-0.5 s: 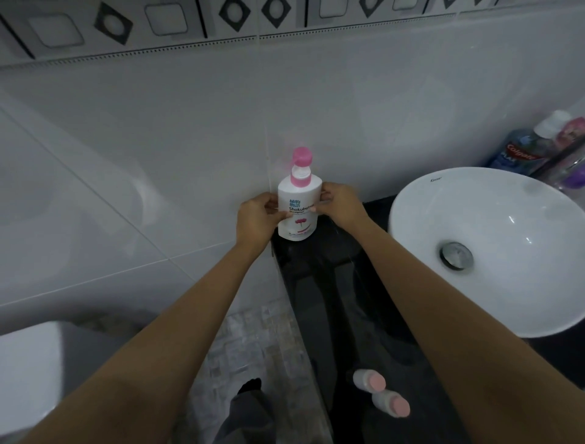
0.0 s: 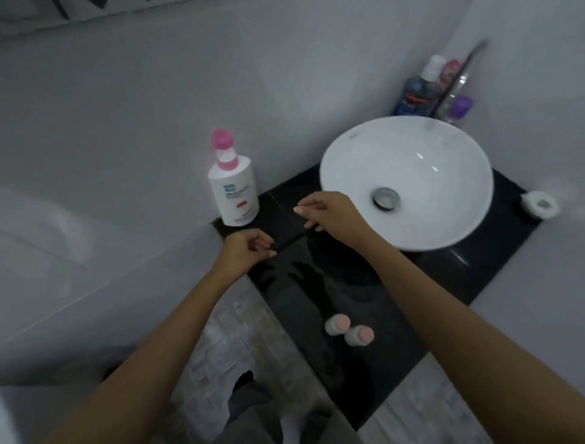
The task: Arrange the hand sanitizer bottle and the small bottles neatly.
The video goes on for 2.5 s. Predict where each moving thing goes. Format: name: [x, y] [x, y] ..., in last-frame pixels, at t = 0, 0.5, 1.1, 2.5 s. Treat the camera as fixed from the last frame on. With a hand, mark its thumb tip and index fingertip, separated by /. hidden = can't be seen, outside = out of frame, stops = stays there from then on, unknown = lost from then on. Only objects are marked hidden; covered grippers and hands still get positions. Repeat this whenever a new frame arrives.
small white bottle with pink cap: [337, 325] [337, 325] [327, 312] [242, 225]
small white bottle with pink cap: [359, 336] [359, 336] [348, 326] [255, 216]
left hand: [274, 255]/[273, 244] [329, 347]/[346, 312] [327, 323]/[329, 306] [246, 240]/[234, 230]
right hand: [295, 208]/[298, 208] [373, 346]/[368, 312] [344, 334]/[348, 319] [253, 226]/[257, 219]

